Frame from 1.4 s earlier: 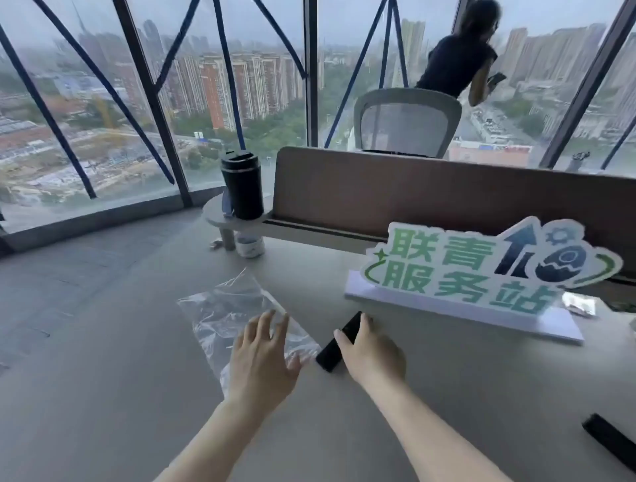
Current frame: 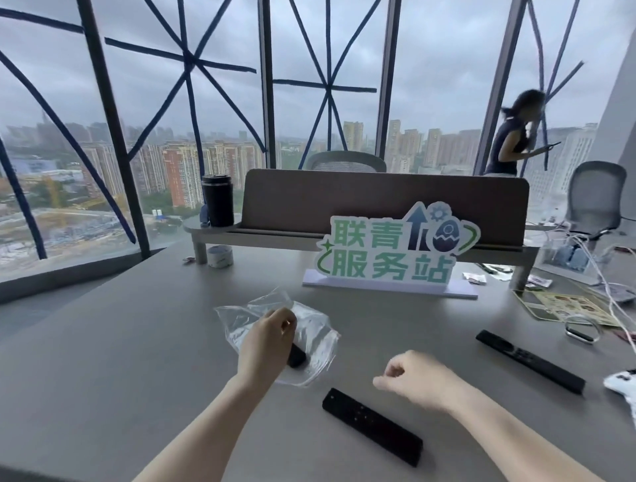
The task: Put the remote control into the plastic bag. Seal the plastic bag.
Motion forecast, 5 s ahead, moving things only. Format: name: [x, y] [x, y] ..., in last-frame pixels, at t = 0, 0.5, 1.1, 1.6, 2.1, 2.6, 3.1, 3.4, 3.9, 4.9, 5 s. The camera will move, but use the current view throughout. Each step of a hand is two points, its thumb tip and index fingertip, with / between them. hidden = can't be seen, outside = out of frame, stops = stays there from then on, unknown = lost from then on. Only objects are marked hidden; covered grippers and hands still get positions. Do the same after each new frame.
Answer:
clear plastic zip bag: [283, 336] [283, 341] [324, 345] [324, 344] [315, 344] [308, 356] [306, 346] [335, 291] [381, 344] [405, 337] [403, 337]
black remote control: [372, 426] [393, 388] [348, 355] [348, 355] hidden hidden hidden hidden hidden hidden hidden
black remote control: [530, 361] [530, 361] [530, 361] [525, 361] [391, 368] [333, 367] hidden hidden hidden hidden hidden
left hand: [290, 325]/[294, 329] [307, 336]/[311, 342] [354, 315]/[359, 313] [348, 325]/[353, 330] [338, 318]/[341, 322] [319, 331]/[324, 334] [264, 364]/[277, 347] [286, 234]/[286, 229] [320, 267]/[321, 264] [382, 245]/[381, 249] [379, 244]/[378, 247]
right hand: [373, 383]/[387, 392] [405, 398]/[415, 409] [431, 344]/[418, 346] [542, 374]/[551, 369] [415, 370]/[414, 375] [350, 358]/[359, 345] [375, 338]/[365, 339] [400, 232]/[392, 233] [444, 247]/[444, 260] [388, 241]/[386, 246] [386, 242]/[387, 250]

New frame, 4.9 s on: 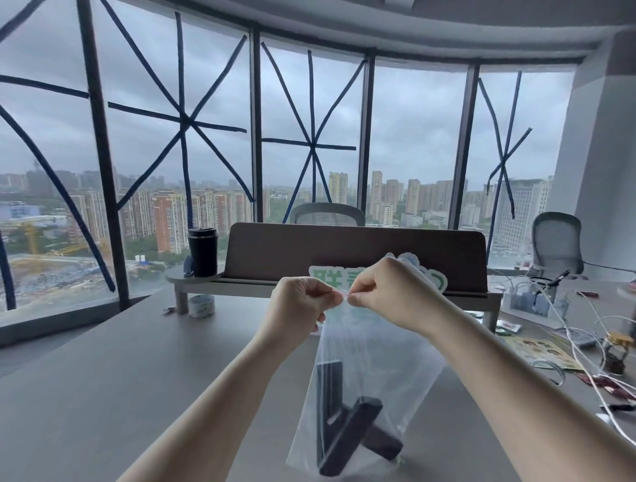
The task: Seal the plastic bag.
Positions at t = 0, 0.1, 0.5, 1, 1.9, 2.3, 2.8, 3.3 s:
clear plastic zip bag: [363, 383] [361, 382] [353, 379] [348, 375] [342, 377] [321, 364] [297, 354] [263, 341]
left hand: [343, 297]/[342, 300] [341, 296]/[339, 299] [330, 296]/[328, 301] [323, 293]/[321, 303] [319, 291]/[319, 300] [289, 281]/[290, 289] [254, 275]/[256, 283] [227, 269]/[228, 270]
right hand: [347, 293]/[347, 298] [346, 295]/[347, 301] [334, 296]/[334, 302] [328, 294]/[329, 301] [326, 291]/[329, 303] [347, 296]/[351, 309] [366, 300]/[374, 313] [317, 271]/[319, 283]

